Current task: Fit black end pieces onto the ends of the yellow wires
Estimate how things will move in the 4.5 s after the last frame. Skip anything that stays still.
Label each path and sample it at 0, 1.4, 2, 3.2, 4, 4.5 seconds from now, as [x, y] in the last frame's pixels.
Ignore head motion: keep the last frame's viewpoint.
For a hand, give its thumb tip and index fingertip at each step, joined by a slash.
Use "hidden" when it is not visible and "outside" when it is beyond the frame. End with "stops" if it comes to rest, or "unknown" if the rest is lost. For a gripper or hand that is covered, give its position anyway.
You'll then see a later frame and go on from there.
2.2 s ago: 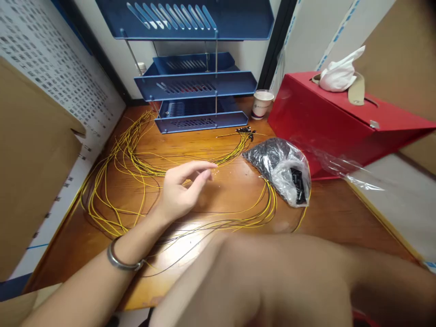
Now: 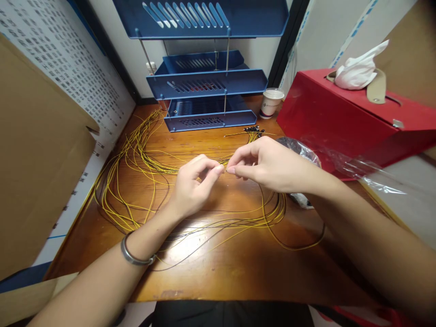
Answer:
left hand: [222, 168]/[221, 176] [222, 168]/[221, 173] [223, 165]/[220, 174] [220, 170]/[222, 165] [220, 167]/[217, 174] [220, 168]/[211, 175]
right hand: [230, 170]/[229, 177] [227, 168]/[226, 174] [228, 164]/[223, 170] [230, 166]/[230, 175] [226, 165]/[226, 170] [228, 166]/[223, 171]

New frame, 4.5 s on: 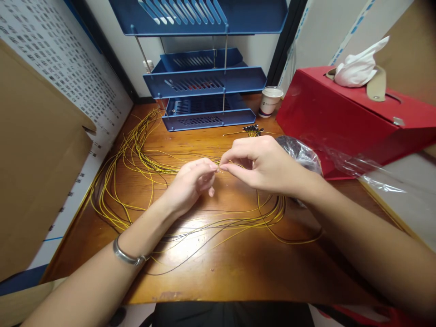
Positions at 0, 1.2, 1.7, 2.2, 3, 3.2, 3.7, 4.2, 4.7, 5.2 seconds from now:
left hand: [218, 168]/[210, 175] [219, 170]/[220, 164] [219, 169]/[220, 172] [221, 169]/[218, 176] [219, 167]/[221, 169] [221, 169]/[221, 164] [216, 167]/[218, 167] [217, 167]/[217, 169] [219, 164]/[216, 167] [219, 163]/[214, 167]

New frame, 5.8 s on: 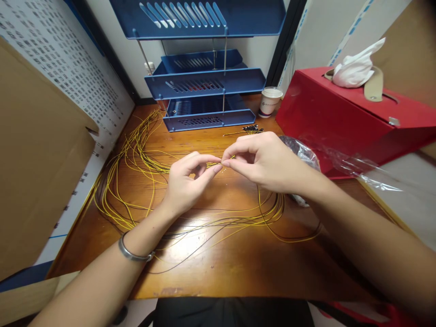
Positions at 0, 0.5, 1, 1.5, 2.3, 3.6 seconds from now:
thin yellow wire: [279, 237] [277, 238] [278, 234] [298, 231] [291, 232] [290, 233]
left hand: [222, 166]/[221, 165] [218, 166]/[217, 170] [215, 162]/[213, 169] [215, 162]/[214, 169] [218, 161]/[213, 170] [217, 166]/[216, 172]

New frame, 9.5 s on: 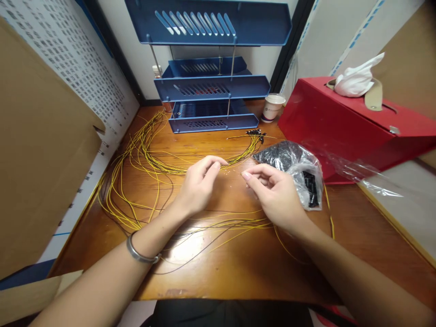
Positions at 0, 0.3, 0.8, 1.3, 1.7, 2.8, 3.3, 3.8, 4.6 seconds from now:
left hand: [219, 165]/[227, 168] [222, 168]/[228, 154] [235, 178]/[235, 175] [235, 177]/[232, 179] [234, 177]/[232, 181] [234, 178]/[235, 181] [233, 179]/[235, 183] [234, 181]/[235, 186] [232, 172]/[229, 173]

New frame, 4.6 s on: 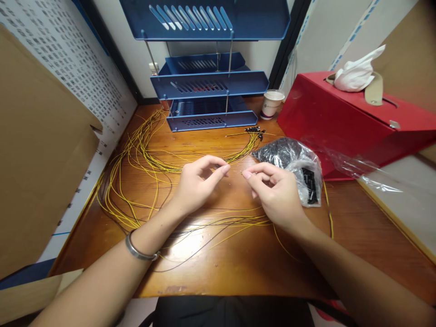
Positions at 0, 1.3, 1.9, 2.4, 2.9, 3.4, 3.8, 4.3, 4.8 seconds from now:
left hand: [231, 169]/[228, 171] [232, 176]/[232, 178] [231, 176]/[231, 179] [231, 176]/[230, 180] [229, 170]/[227, 175] [232, 178]/[232, 175] [233, 177]/[232, 180] stops

